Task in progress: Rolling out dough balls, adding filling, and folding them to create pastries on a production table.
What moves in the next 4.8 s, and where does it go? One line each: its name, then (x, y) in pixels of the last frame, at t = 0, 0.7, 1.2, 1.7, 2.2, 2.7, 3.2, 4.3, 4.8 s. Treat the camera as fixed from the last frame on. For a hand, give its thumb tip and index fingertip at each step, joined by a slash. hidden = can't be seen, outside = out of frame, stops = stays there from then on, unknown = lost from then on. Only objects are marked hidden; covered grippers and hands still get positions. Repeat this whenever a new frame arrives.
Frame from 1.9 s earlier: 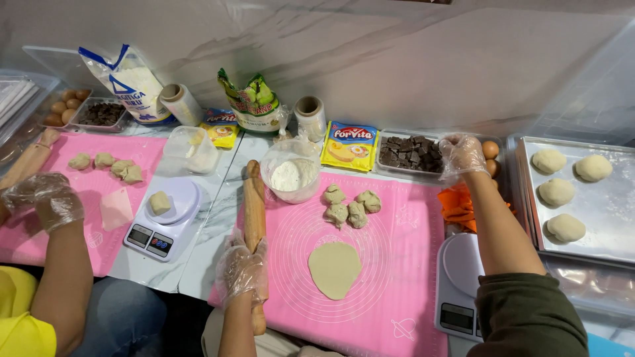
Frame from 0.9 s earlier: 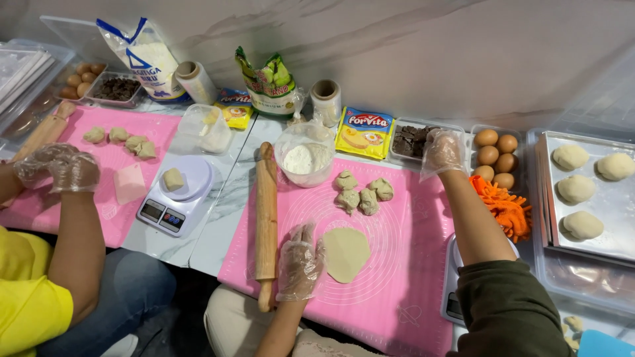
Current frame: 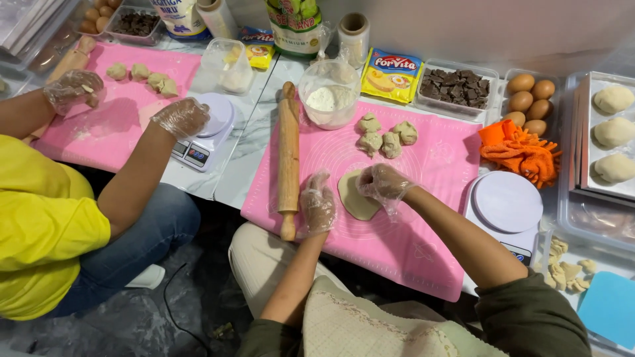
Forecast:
flattened dough piece: (358, 195) (358, 195) (364, 196) (381, 192) (384, 197) (381, 200) (385, 201) stops
dark chocolate chunk: (378, 170) (364, 190) (364, 190) (380, 190) (381, 194) hidden hidden hidden hidden
left hand: (326, 188)/(330, 174) (348, 183)/(344, 181) (340, 194)/(355, 183) (367, 202)/(367, 195) (371, 200)/(365, 180) (371, 195)/(372, 186) (368, 197)/(369, 185) (375, 201)/(376, 189) (382, 205)/(384, 199)
right hand: (360, 195)/(360, 190) (386, 162)/(389, 164) (377, 194)/(376, 187) (393, 180)/(389, 174) (384, 182)/(377, 178) (383, 187)/(380, 175) (386, 218)/(388, 199) (395, 199)/(398, 188) (393, 202)/(392, 195)

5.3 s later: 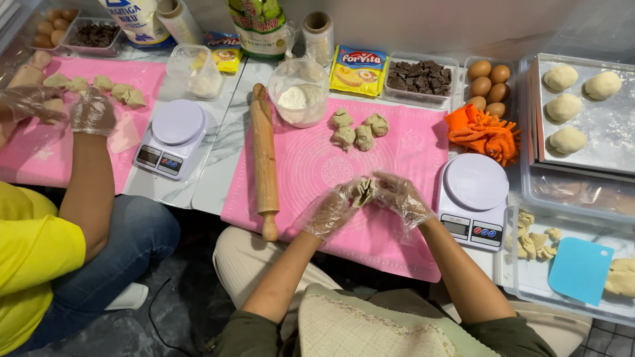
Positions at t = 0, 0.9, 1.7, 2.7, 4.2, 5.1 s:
left hand: (352, 188)/(356, 187) (364, 195)/(362, 190) (360, 194)/(359, 182) (374, 192)/(371, 184) (362, 193)/(365, 187) (333, 194)/(341, 186)
right hand: (377, 191)/(373, 174) (367, 196)/(367, 187) (370, 193)/(365, 176) (412, 162)/(402, 155) (364, 193)/(369, 194) (352, 193)/(354, 186)

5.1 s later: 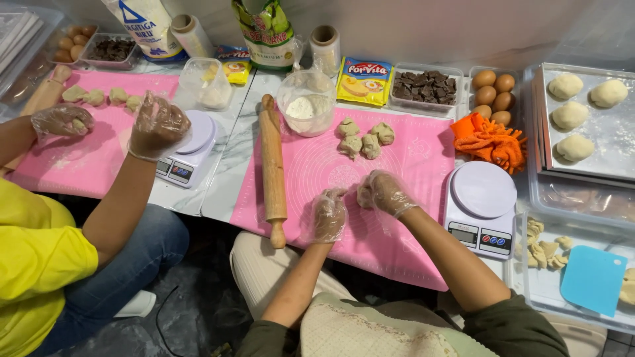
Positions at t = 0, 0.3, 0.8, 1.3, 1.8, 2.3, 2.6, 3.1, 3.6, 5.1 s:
left hand: (340, 201)/(348, 193) (344, 193)/(348, 183) (362, 183)/(364, 188) (364, 182)/(367, 182) (369, 203)/(364, 186) (364, 201)/(365, 196) (360, 200)/(359, 193) (363, 198)/(364, 195) (373, 196)/(373, 192) (373, 202)/(373, 194)
right hand: (359, 200)/(360, 193) (379, 184)/(377, 175) (373, 195)/(376, 179) (373, 200)/(370, 187) (376, 203)/(378, 187) (377, 202)/(377, 192) (383, 200)/(380, 190) (382, 201)/(376, 196) (383, 196)/(375, 191) (377, 203)/(375, 197)

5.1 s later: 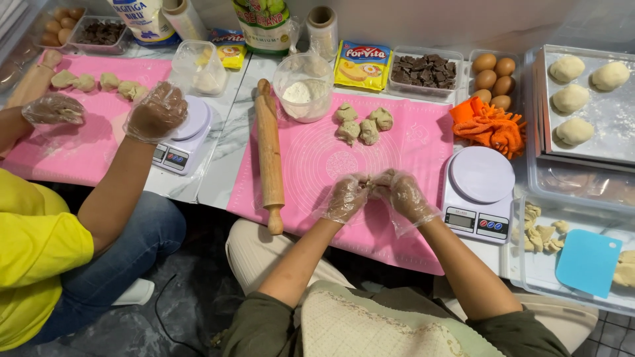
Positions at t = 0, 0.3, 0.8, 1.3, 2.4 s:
flattened dough piece: (369, 185) (368, 185) (375, 184) (371, 186) (381, 179)
right hand: (374, 191)/(372, 185) (371, 189)/(373, 184) (379, 191)/(383, 180) (381, 183)/(386, 179) (382, 181)/(376, 171)

